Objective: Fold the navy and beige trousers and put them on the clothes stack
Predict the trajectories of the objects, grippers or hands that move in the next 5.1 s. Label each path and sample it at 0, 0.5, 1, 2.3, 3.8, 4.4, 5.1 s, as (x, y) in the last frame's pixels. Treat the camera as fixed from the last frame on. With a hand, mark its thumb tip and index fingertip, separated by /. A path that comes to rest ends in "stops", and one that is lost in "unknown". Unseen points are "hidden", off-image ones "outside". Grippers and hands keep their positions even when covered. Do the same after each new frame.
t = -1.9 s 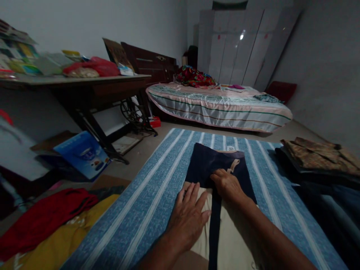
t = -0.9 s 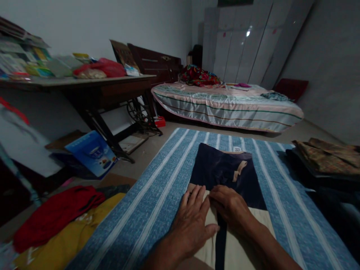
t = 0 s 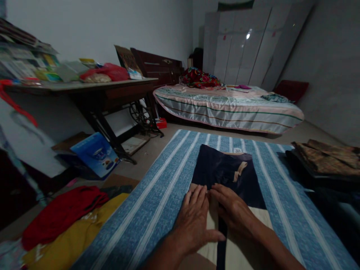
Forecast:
left hand: (223, 237)/(212, 193) (215, 223)/(215, 192) (229, 238)/(212, 193) (212, 215)/(216, 202) (209, 185)/(204, 172) stops
right hand: (218, 208)/(207, 194) (201, 221)/(204, 193) (218, 216)/(215, 196) (218, 213)/(212, 196) (216, 173)/(218, 174) (219, 171)/(218, 174) (214, 174)/(208, 167)

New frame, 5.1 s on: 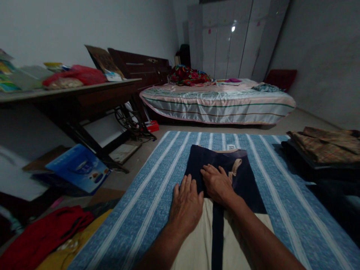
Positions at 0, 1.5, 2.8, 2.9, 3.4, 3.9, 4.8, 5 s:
navy and beige garment: (218, 218) (218, 218) (218, 218) (218, 218) (218, 218) (218, 218) (210, 210) (211, 211)
left hand: (199, 192)/(195, 180) (199, 193)/(195, 180) (200, 193)/(196, 178) (200, 193)/(197, 179) (199, 191)/(198, 178) (200, 168)/(199, 162) (213, 159)/(208, 154) (218, 161)/(214, 155)
right hand: (206, 179)/(200, 171) (206, 172)/(206, 174) (204, 171)/(205, 173) (201, 172)/(204, 172) (204, 168)/(206, 168) (205, 167)/(205, 166) (238, 150)/(241, 156) (233, 154)/(239, 159)

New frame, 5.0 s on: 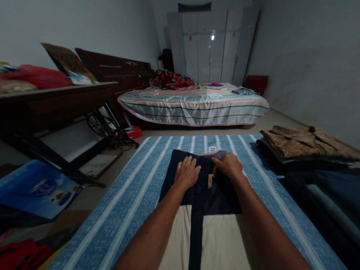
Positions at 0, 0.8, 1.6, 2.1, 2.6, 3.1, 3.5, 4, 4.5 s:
left hand: (200, 167)/(196, 160) (205, 171)/(198, 159) (210, 194)/(210, 188) (205, 190)/(208, 189) (205, 191)/(210, 190) (205, 191)/(209, 194) (204, 192)/(206, 198) (198, 163)/(202, 162) (204, 169)/(201, 159)
right hand: (214, 158)/(221, 162) (208, 159)/(205, 158) (210, 160)/(205, 158) (210, 161)/(205, 159) (209, 161)/(205, 159) (207, 162)/(204, 161) (200, 173)/(202, 163) (197, 189)/(200, 163) (195, 188)/(205, 162)

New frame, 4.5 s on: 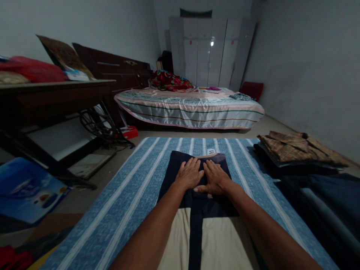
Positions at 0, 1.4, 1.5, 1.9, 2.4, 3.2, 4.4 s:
left hand: (203, 171)/(200, 162) (205, 171)/(201, 161) (205, 170)/(200, 161) (204, 170)/(199, 162) (201, 164)/(192, 156) (201, 167)/(192, 157) (205, 176)/(206, 177)

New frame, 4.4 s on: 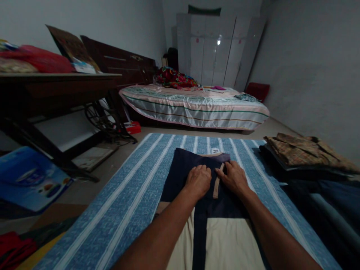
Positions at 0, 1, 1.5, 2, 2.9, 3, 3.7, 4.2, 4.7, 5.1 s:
left hand: (208, 175)/(209, 175) (198, 165)/(199, 166) (187, 159)/(190, 158) (183, 155)/(188, 153) unknown
right hand: (217, 169)/(223, 169) (216, 159)/(212, 161) (187, 196)/(185, 185) (190, 192)/(189, 187) (209, 185)/(216, 191) (211, 188)/(217, 193) (226, 164)/(226, 168) (219, 163)/(223, 168) (217, 162)/(219, 163) (217, 164)/(216, 162)

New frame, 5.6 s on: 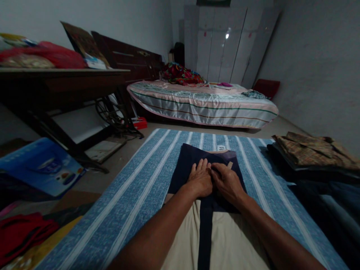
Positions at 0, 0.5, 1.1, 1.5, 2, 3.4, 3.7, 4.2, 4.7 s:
left hand: (215, 181)/(209, 165) (206, 169)/(209, 164) (208, 169)/(201, 158) (215, 164)/(211, 157) (217, 165)/(209, 155) (215, 165)/(210, 157) (205, 189)/(208, 179) (201, 189)/(203, 186) (202, 186)/(202, 186)
right hand: (213, 170)/(209, 166) (208, 185)/(208, 174) (205, 187)/(209, 172) (206, 186)/(211, 171) (212, 172)/(219, 160) (207, 185)/(220, 165) stops

